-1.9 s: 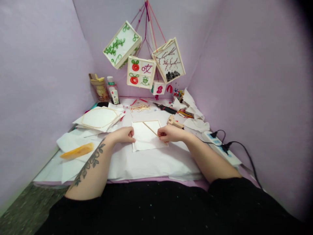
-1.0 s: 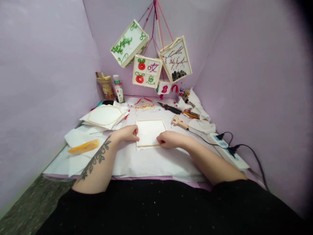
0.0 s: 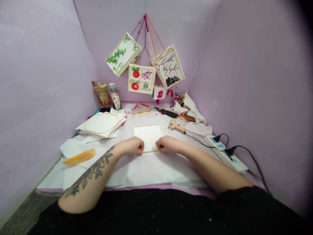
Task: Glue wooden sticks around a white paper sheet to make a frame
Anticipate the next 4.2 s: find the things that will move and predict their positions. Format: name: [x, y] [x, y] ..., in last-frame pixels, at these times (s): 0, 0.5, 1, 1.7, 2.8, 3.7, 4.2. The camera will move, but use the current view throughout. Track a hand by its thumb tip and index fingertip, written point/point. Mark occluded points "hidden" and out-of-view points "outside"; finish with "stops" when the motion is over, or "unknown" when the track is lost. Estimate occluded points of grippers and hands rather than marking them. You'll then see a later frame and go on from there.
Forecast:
left hand: [139, 154]/[141, 155] [142, 160]/[144, 155] [134, 160]/[142, 154] [142, 151]/[142, 153] [140, 150]/[143, 151] [140, 150]/[142, 152] [132, 150]/[135, 140]
right hand: [162, 149]/[161, 152] [167, 153]/[159, 152] [171, 148]/[168, 150] [176, 148]/[168, 148] [175, 149]/[169, 149] [153, 148]/[152, 149] [154, 144]/[153, 146]

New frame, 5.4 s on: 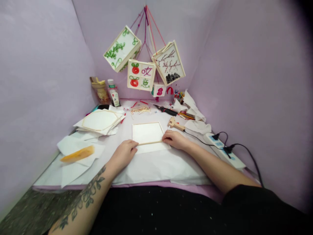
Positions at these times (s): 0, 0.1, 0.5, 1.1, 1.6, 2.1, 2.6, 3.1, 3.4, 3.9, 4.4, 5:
thin wooden stick: [150, 142] [150, 143] [148, 143] [149, 146] [150, 146] [150, 147] [150, 147] [151, 147] [151, 147] [151, 148] stops
left hand: [135, 148]/[139, 145] [136, 148]/[139, 145] [135, 148]/[139, 147] [136, 149]/[139, 150] [134, 149]/[138, 144] [134, 149]/[138, 143] [134, 151]/[137, 152] [132, 149]/[137, 145] [134, 150]/[138, 151] [135, 150]/[138, 151] [134, 151]/[135, 152] [132, 149]/[137, 147]
right hand: [164, 140]/[163, 142] [164, 140]/[163, 143] [166, 142]/[159, 143] [165, 144]/[160, 145] [166, 144]/[161, 144] [166, 145]/[162, 147] [167, 145]/[162, 145] [167, 146]/[163, 147] [172, 142]/[166, 141] [171, 146]/[167, 148] [171, 146]/[168, 148] [153, 165]/[147, 150]

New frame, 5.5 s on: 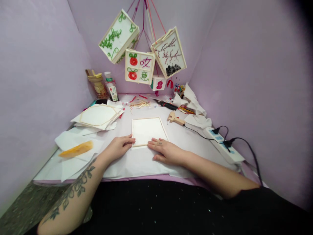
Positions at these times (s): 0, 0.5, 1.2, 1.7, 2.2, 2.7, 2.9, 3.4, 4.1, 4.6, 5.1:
left hand: [131, 144]/[136, 142] [131, 150]/[141, 147] [135, 147]/[140, 148] [136, 147]/[139, 148] [139, 146]/[139, 148] [140, 142]/[140, 144] [139, 142]/[139, 145] [137, 141]/[141, 144] [137, 139]/[141, 140] [131, 139]/[137, 141] [117, 141]/[116, 144]
right hand: [153, 159]/[146, 147] [171, 133]/[165, 128] [168, 142]/[162, 143] [154, 117]/[153, 118] [150, 116]/[150, 116] [145, 116]/[141, 116] [138, 130]/[133, 123] [157, 127]/[153, 129] [166, 135]/[164, 138] [178, 123]/[175, 122] [177, 123]/[179, 117]

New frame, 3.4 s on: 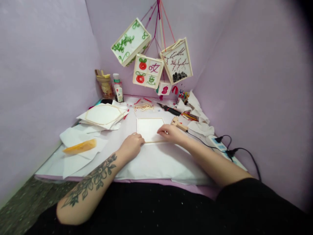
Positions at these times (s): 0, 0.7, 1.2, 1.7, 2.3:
left hand: [140, 143]/[143, 146] [140, 141]/[144, 143] [134, 141]/[140, 144] [123, 141]/[121, 144] [75, 154]/[69, 143]
right hand: [161, 131]/[157, 133] [169, 140]/[167, 143] [181, 129]/[179, 127] [180, 128]/[182, 123] [179, 130]/[181, 124]

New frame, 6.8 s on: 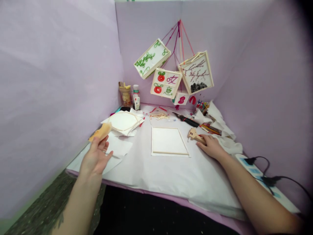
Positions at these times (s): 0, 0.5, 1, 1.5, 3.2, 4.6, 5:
beige hot glue gun: [196, 135] [196, 135] [195, 135] [205, 128] [168, 143] [165, 146] [165, 146]
orange melon slice: [101, 133] [104, 133] [101, 135] [122, 139] [162, 209] [155, 232] [125, 173]
left hand: [98, 135]/[102, 134] [101, 136]/[104, 137] [94, 137]/[99, 136] [114, 143]/[116, 140] [129, 211]/[148, 184] outside unknown
right hand: [197, 142]/[199, 136] [197, 142]/[199, 135] [197, 139]/[199, 134] [209, 132]/[201, 133] [167, 150]/[167, 150] [165, 153]/[165, 153] [165, 153]/[167, 155]

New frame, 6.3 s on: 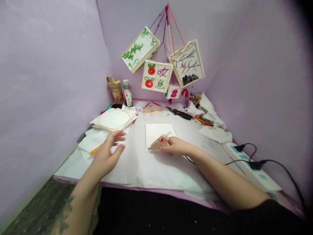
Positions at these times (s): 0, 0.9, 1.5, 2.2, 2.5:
beige hot glue gun: [160, 142] [157, 144] [160, 143] [166, 143] [169, 142]
left hand: [123, 144]/[122, 132] [144, 139]/[145, 129] stops
right hand: [161, 150]/[162, 149] [158, 150]/[161, 151] [160, 151]/[162, 150] [166, 150]/[169, 151] [169, 150]/[171, 151]

